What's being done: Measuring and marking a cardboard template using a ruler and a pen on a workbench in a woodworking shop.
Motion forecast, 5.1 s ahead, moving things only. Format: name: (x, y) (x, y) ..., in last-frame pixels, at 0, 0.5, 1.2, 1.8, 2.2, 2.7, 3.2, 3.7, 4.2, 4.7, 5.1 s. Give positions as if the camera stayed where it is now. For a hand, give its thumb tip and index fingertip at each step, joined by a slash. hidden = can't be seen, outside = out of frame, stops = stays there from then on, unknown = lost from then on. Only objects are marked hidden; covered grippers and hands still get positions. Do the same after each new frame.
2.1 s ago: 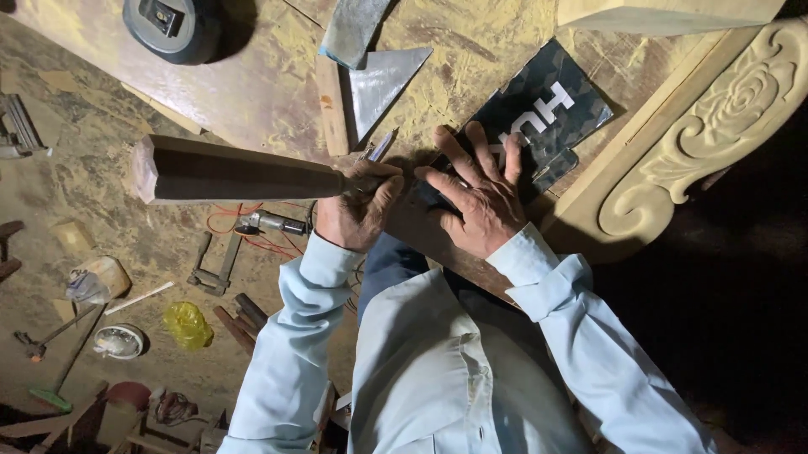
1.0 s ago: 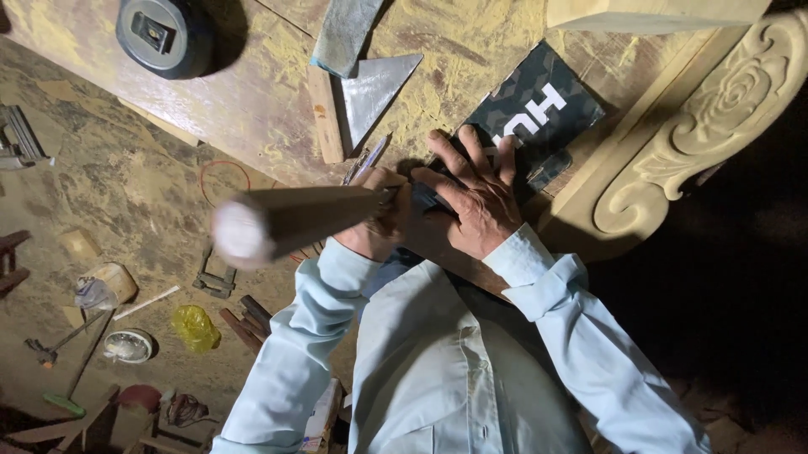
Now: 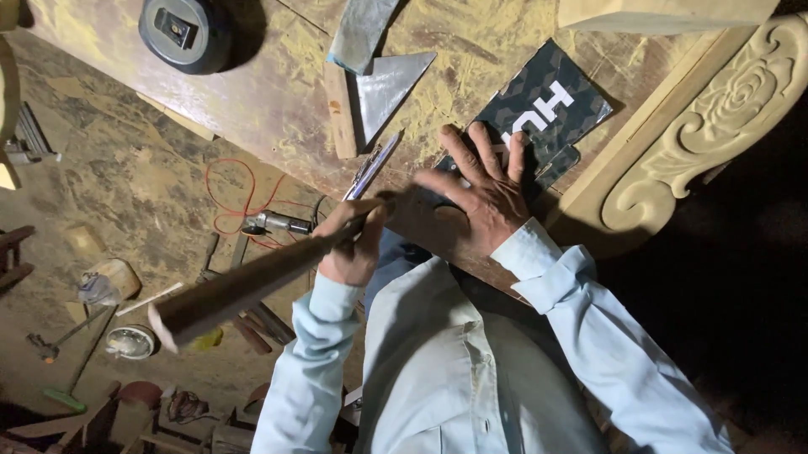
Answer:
wooden-handled chisel: (271, 270) (261, 235) (304, 240) (275, 57) stops
cardboard piece with black HUKAN print on one side: (524, 127) (524, 129) (527, 130) (512, 153) (512, 153) (510, 104) (483, 106) (458, 104) (479, 79) (456, 163) (453, 175)
chunky carved wooden furniture foot: (663, 14) (663, 14) (663, 14) (663, 14) (663, 14) outside (609, 29) (573, 59) (575, 84) (557, 106) (567, 126)
left hand: (382, 206)/(389, 202) (382, 189)/(385, 182) (397, 227)/(399, 226) (274, 137)/(271, 129) (338, 142)/(336, 142) (479, 203)/(475, 168) (489, 209)/(477, 160) (496, 187)/(471, 125) (478, 158)/(456, 124) (450, 197)/(409, 151) (441, 195)/(399, 171)
right hand: (437, 206)/(420, 177) (440, 207)/(429, 169) (435, 209)/(425, 171) (514, 159)/(549, 116) (638, 3)/outside outside (599, 74)/outside (597, 73)/(678, 7) outside (659, 6)/outside (669, 79)/(660, 48)

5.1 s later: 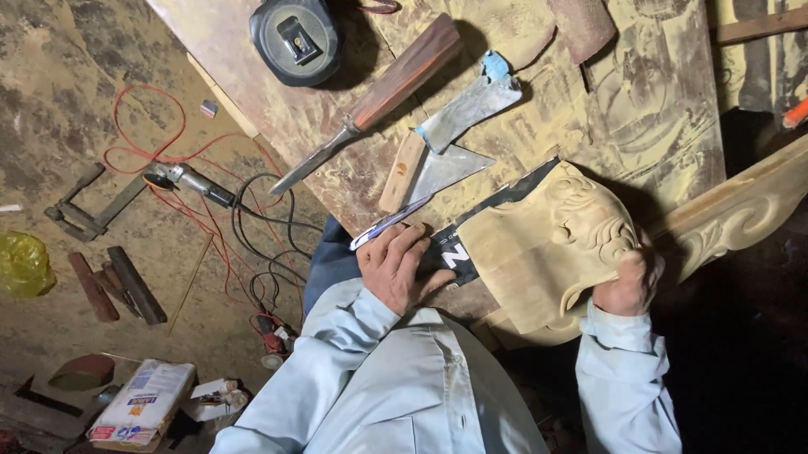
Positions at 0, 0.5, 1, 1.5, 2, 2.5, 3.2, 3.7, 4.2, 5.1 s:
cardboard piece with black HUKAN print on one side: (457, 250) (458, 251) (500, 199) stops
chunky carved wooden furniture foot: (545, 242) (550, 240) (521, 247) (523, 256) (515, 262) (512, 264) (517, 257) (521, 254) (511, 261) (498, 267)
left hand: (457, 274)/(429, 240) (464, 280)/(439, 233) (461, 290)/(430, 229) (463, 309)/(434, 241) (448, 303)/(420, 243) (451, 317)/(416, 258) (457, 313)/(415, 268) (459, 317)/(419, 273) (450, 306)/(432, 285) (447, 305)/(436, 281)
right hand: (630, 255)/(628, 228) (586, 254)/(615, 231) (567, 275)/(588, 237) (582, 266)/(570, 195) (559, 281)/(554, 204) (561, 279)/(563, 203) (570, 266)/(563, 199) (577, 263)/(583, 187) (566, 267)/(547, 218) (555, 275)/(551, 206)

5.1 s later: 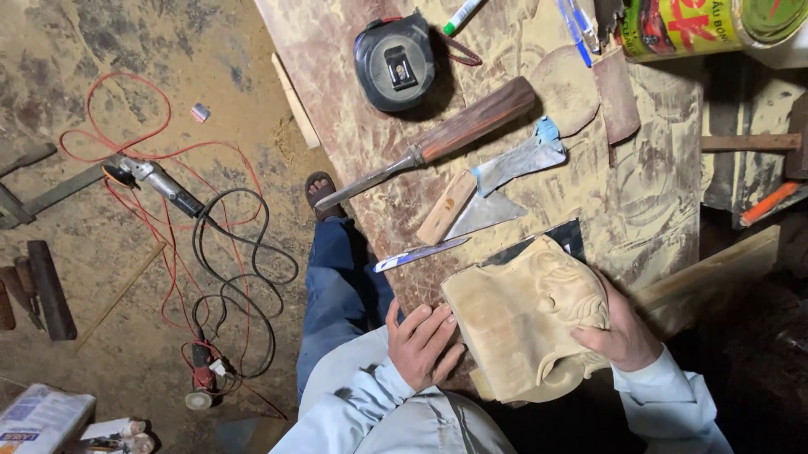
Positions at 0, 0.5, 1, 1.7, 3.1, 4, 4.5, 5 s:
cardboard piece with black HUKAN print on one side: (515, 251) (515, 251) (515, 251) (515, 251) (558, 401) (478, 314) (506, 324) (507, 329)
chunky carved wooden furniture foot: (523, 313) (525, 314) (521, 300) (652, 314) (683, 277) stops
left hand: (461, 347)/(455, 320) (459, 346)/(455, 322) (455, 406)/(450, 386) (632, 404)/(681, 366) (558, 448)/(563, 403) (432, 330)/(444, 305) (417, 345)/(437, 312) (413, 360)/(441, 318)
right hand: (571, 328)/(566, 262) (573, 331)/(568, 263) (564, 320)/(579, 259) (685, 315)/(691, 282) (569, 424)/(570, 432) (514, 278)/(533, 259) (473, 310)/(539, 295) (467, 313)/(546, 281)

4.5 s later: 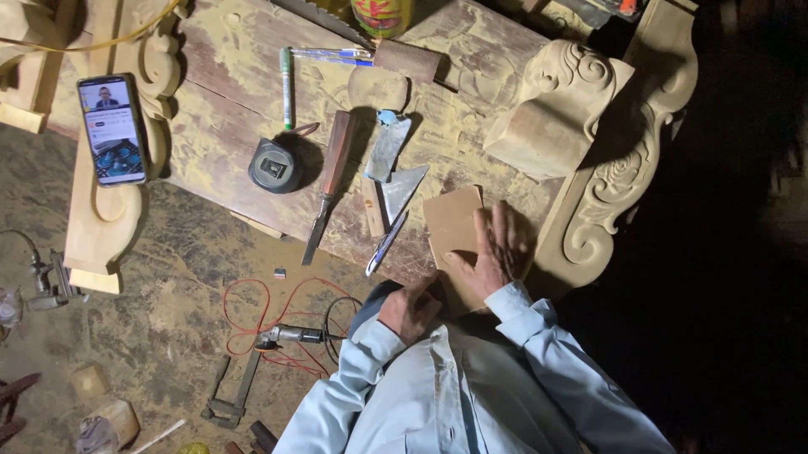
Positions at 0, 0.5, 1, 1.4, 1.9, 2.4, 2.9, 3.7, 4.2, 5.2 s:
wooden-handled chisel: (330, 184) (330, 184) (330, 184) (330, 184) (330, 184) (336, 146) (337, 156) stops
cardboard piece with black HUKAN print on one side: (465, 246) (465, 248) (460, 241) (460, 241) (460, 241) (460, 241) (460, 241) (462, 260) (429, 269) (431, 272)
blue and white ballpoint pen: (386, 243) (386, 243) (387, 239) (398, 254) (461, 265) (460, 259) (462, 259) (446, 220) (485, 255) (514, 282)
grey and blue tape measure: (275, 166) (275, 166) (275, 166) (275, 166) (275, 166) (275, 166) (273, 153) (337, 315) (349, 346) (439, 360)
left hand: (437, 306)/(436, 275) (439, 318)/(440, 277) (386, 266)/(373, 260) (398, 284)/(391, 279) (368, 247)/(365, 237) (322, 185)/(317, 175) (289, 163)/(274, 142) (322, 308)/(336, 277) (353, 347)/(343, 307) (453, 371)/(448, 336)
right hand: (450, 255)/(479, 209) (446, 259)/(483, 196) (442, 253)/(448, 233) (436, 262)/(430, 238) (436, 270)/(458, 246) (439, 267)/(453, 239) (441, 270)/(453, 242) (427, 237)/(443, 211) (467, 241)/(494, 238) (486, 267)/(510, 268)

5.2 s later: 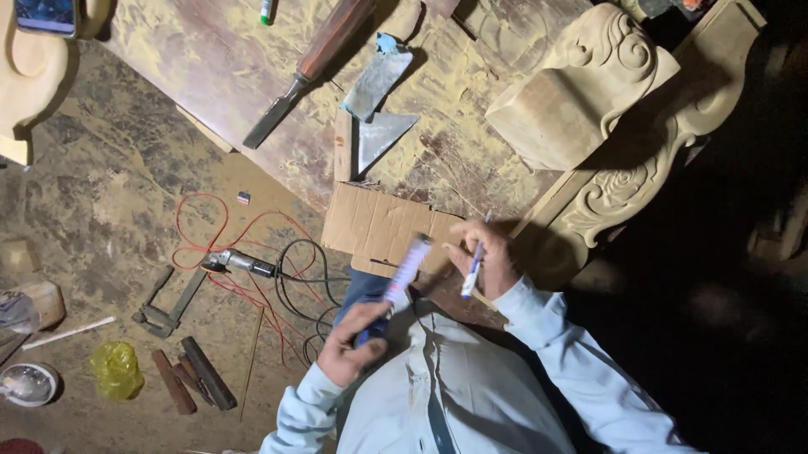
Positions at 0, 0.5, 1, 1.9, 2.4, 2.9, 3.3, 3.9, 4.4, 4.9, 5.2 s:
blue and white ballpoint pen: (473, 269) (462, 276) (474, 279) (481, 216) (481, 212) (481, 210) (500, 239) (484, 255) (492, 231) (483, 212) (482, 215)
grey and blue tape measure: (371, 328) (337, 270) (361, 315) (369, 307) (378, 299) (380, 296) (381, 294) (391, 298) (388, 291) stops
left hand: (382, 343)/(386, 306) (344, 273)/(321, 238) (381, 334)/(387, 295) (382, 321)/(397, 279) (390, 314)/(406, 265) (393, 306)/(412, 268) (395, 308)/(408, 265) (403, 310)/(412, 259) (403, 304)/(409, 256) stops
right hand: (448, 245)/(473, 253) (440, 262)/(460, 271) (453, 263)/(469, 276) (440, 210)/(430, 220) (441, 206)/(433, 216) (441, 207)/(435, 214) (465, 233)/(457, 232) (455, 244)/(450, 241) (462, 224)/(454, 224) (452, 212)/(436, 215) (448, 216)/(441, 218)

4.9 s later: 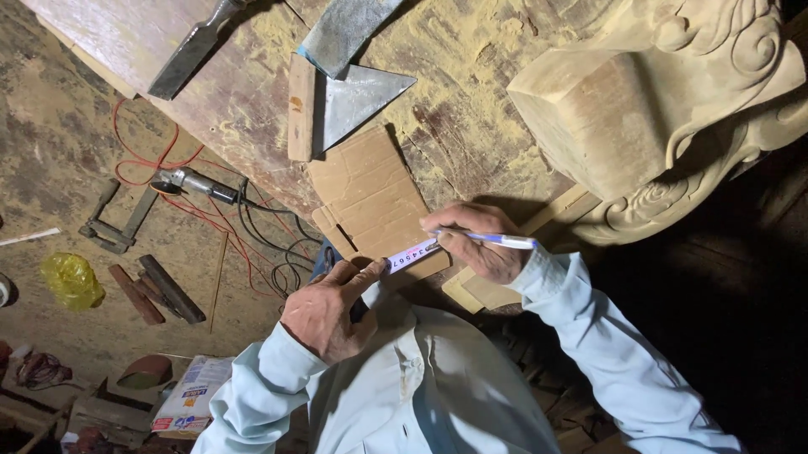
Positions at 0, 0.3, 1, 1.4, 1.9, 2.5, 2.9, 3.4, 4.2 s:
blue and white ballpoint pen: (486, 237) (483, 235) (504, 225) (492, 246) (482, 254) (478, 257) (479, 258) (475, 261) (475, 254)
right hand: (447, 232)/(425, 227) (440, 232)/(430, 228) (456, 225)/(450, 221) (452, 242)/(451, 238) (445, 245)/(443, 246) (444, 244)/(441, 246) (444, 244)/(441, 247) (440, 246)/(438, 247) (439, 246)/(437, 240)

